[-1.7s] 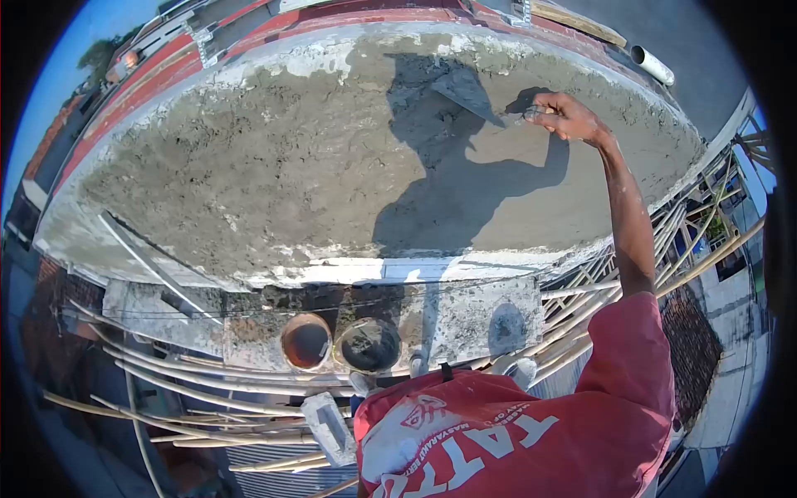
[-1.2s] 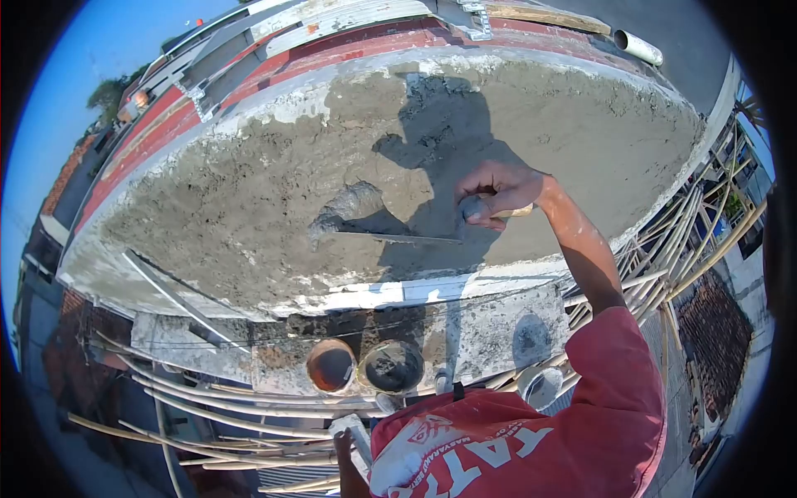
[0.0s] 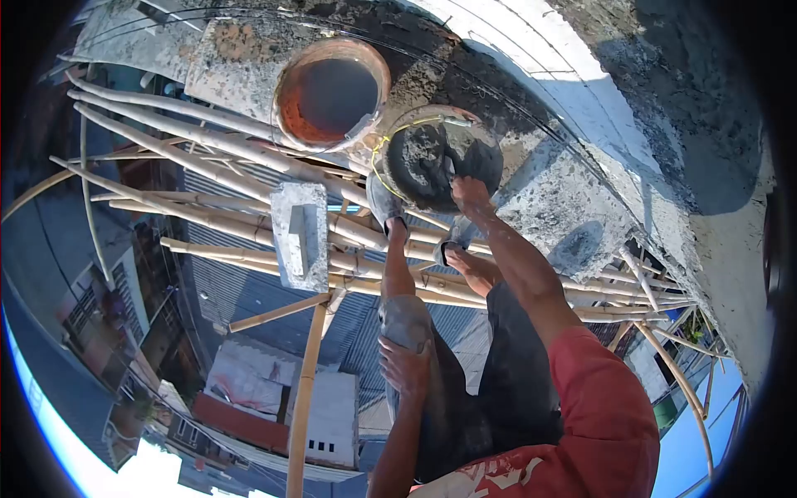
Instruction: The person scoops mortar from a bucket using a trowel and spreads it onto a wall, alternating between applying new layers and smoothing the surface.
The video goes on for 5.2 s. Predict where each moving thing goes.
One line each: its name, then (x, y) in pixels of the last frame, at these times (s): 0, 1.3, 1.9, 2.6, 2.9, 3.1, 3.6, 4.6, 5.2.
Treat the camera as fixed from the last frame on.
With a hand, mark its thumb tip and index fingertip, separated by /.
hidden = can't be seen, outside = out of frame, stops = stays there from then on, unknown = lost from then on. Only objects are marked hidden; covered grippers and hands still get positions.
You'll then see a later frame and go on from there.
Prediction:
metal trowel with wooden handle: (448, 166) hidden (485, 160) (525, 237) hidden hidden (565, 206) (504, 286) hidden
left hand: (427, 343)/(376, 339) (314, 364)/(309, 352) (420, 351)/(370, 335) (423, 336)/(376, 318) (407, 324)/(365, 299) (373, 322)/(345, 305) (428, 350)/(385, 333) (430, 332)/(381, 326) (436, 337)/(389, 329)

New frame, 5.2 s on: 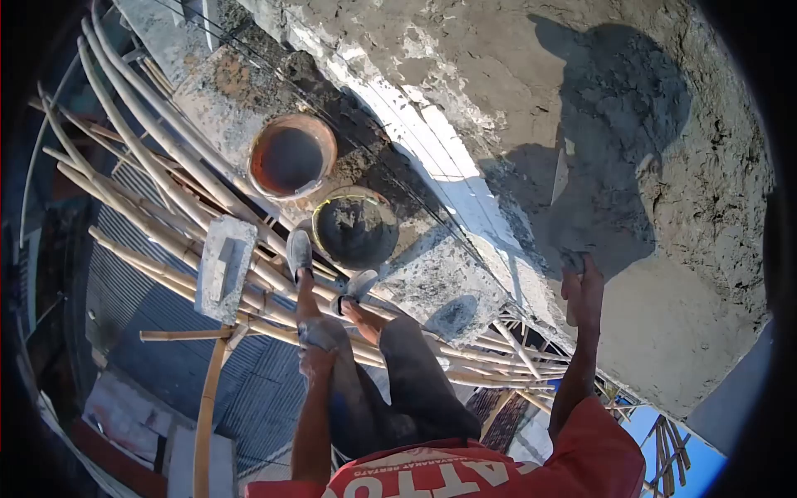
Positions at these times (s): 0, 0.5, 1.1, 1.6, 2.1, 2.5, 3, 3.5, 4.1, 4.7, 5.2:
metal trowel with wooden handle: (563, 205) (354, 231) (392, 268) (603, 157) (383, 222) (357, 239) (405, 313) (678, 220) (351, 232) (397, 275) (711, 101)
left hand: (338, 354)/(299, 346) (330, 354)/(293, 349) (339, 344)/(299, 339) (340, 341)/(300, 333) (335, 352)/(295, 348) (333, 349)/(294, 344) (328, 335)/(293, 328) (307, 336)/(285, 326) (323, 344)/(287, 341) (321, 335)/(287, 327) (256, 297)/(240, 291)
right hand: (554, 257)/(559, 255) (357, 248)/(361, 247) (428, 295)/(432, 282) (597, 197)/(595, 205) (390, 248)/(394, 243) (372, 259)/(378, 253) (473, 332)/(470, 309) (663, 251)/(660, 255) (351, 250)/(355, 246) (436, 311)/(438, 299) (711, 169)/(704, 184)

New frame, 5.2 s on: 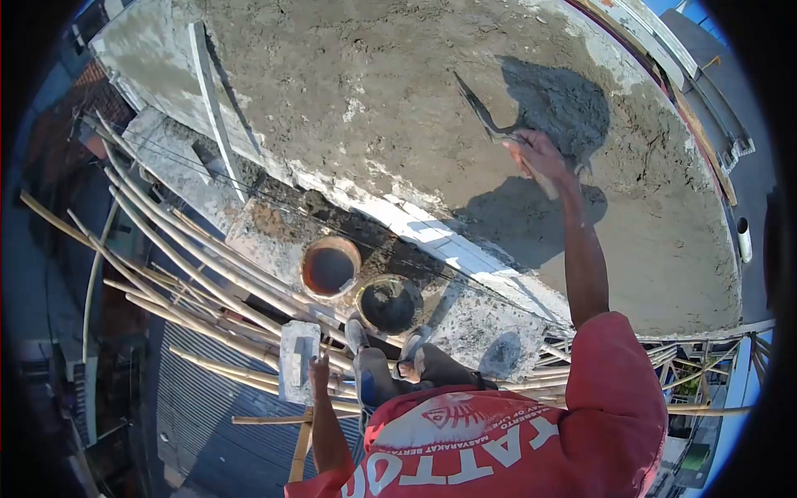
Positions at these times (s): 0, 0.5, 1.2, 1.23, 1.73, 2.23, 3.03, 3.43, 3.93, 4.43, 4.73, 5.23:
metal trowel with wooden handle: (483, 116) (417, 295) (401, 309) (402, 308) (435, 310) (497, 197) (507, 164) (438, 229) (446, 253) (393, 296) (391, 310) (438, 288)
left hand: (327, 355)/(316, 357) (386, 389)/(356, 384) (381, 385)/(351, 379) (381, 385)/(351, 379) (367, 372)/(348, 366) (344, 403)/(339, 399) (328, 382)/(324, 381) (334, 390)/(332, 389) (355, 386)/(350, 391) (391, 387)/(360, 390) (388, 384)/(358, 387) (376, 363)/(355, 359)
right hand: (504, 150)/(514, 159) (436, 308)/(437, 304) (415, 323)/(419, 320) (418, 322)/(421, 319) (474, 305)/(471, 303) (524, 223)/(527, 215) (532, 200)/(539, 187) (483, 230)/(484, 228) (475, 281)/(478, 267) (396, 310)/(398, 307) (407, 321)/(411, 318) (474, 306)/(476, 294)

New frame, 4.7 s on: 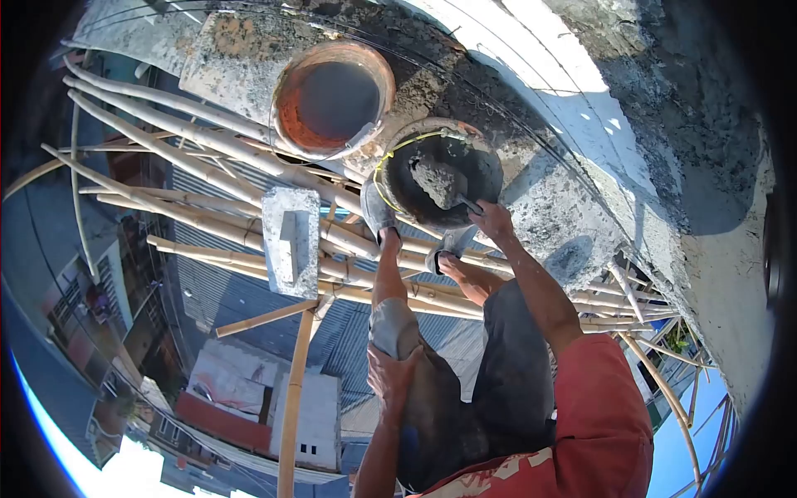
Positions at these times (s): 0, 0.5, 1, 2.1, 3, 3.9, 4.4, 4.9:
metal trowel with wooden handle: (443, 184) outside hidden (449, 182) hidden (439, 186) (702, 432) hidden
left hand: (420, 350)/(370, 343) (405, 322)/(368, 301) (317, 355)/(300, 331) (420, 355)/(375, 351) (350, 314)/(333, 294) (423, 343)/(375, 342) (410, 326)/(370, 307) (358, 321)/(333, 295)
right hand: (469, 213)/(475, 206) outside/(692, 451) unknown

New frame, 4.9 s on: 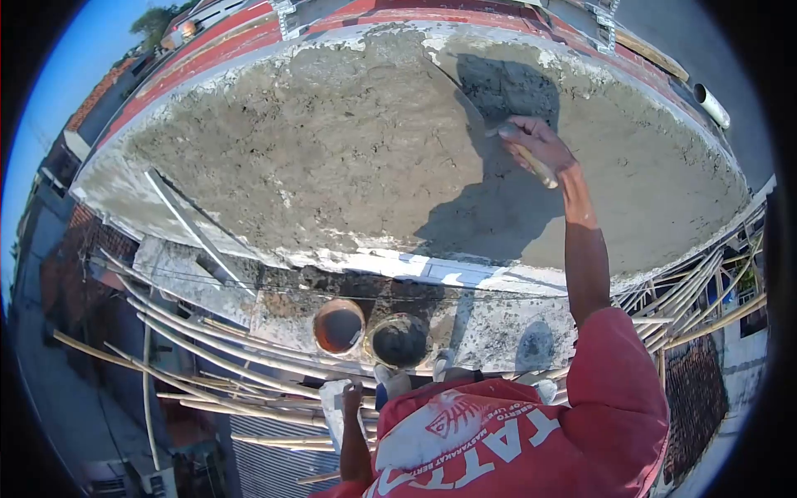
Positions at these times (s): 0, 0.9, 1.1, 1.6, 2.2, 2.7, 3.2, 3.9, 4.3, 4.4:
metal trowel with wooden handle: (473, 110) (402, 344) (409, 346) (411, 304) (589, 181) (426, 325) (403, 348) (466, 304) (504, 300) (534, 175)
left hand: (361, 383)/(352, 382) (410, 417)/(391, 428) (405, 414)/(387, 425) (389, 390)/(377, 397) (377, 411)/(374, 413) (414, 406)/(403, 409) (407, 410)/(380, 416) (385, 390)/(372, 390) (375, 388)/(369, 390) (372, 397)/(366, 399)
right hand: (510, 138)/(514, 151) (408, 352)/(411, 348) (425, 351)/(427, 346) (463, 299)/(458, 282) (604, 220)/(603, 228) (444, 336)/(444, 329) (412, 356)/(414, 353) (509, 311)/(511, 301) (553, 279)/(551, 274) (572, 195)/(578, 197)

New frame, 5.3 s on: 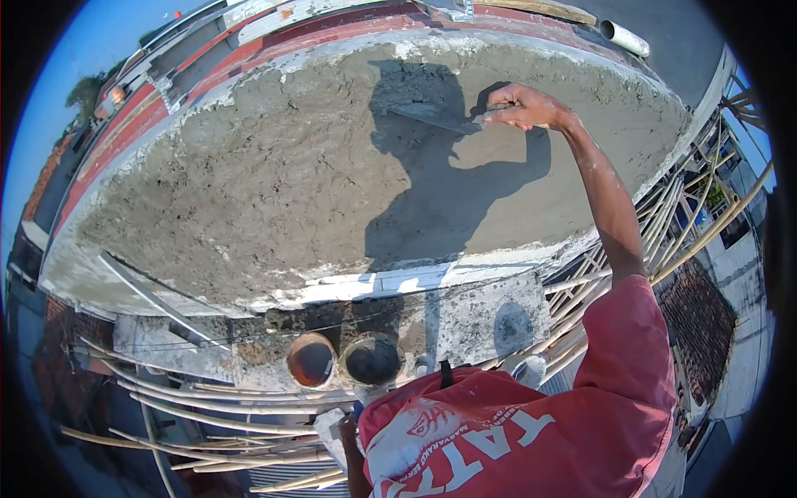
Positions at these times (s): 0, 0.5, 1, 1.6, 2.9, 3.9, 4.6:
metal trowel with wooden handle: (445, 120) (449, 148) (549, 120) (404, 132) (455, 158) hidden hidden
left hand: (348, 417)/(347, 417) (348, 427)/(348, 429) (347, 417)/(345, 419) (336, 403)/(333, 403) (361, 441)/(362, 444) (407, 447)/(414, 451) (378, 438)/(379, 443)
right hand: (488, 119)/(508, 120) (509, 147)/(513, 143) (555, 159)/(547, 177) (445, 128)/(454, 128) (489, 176)/(492, 183) (389, 174)/(386, 163) (402, 166)/(398, 157)

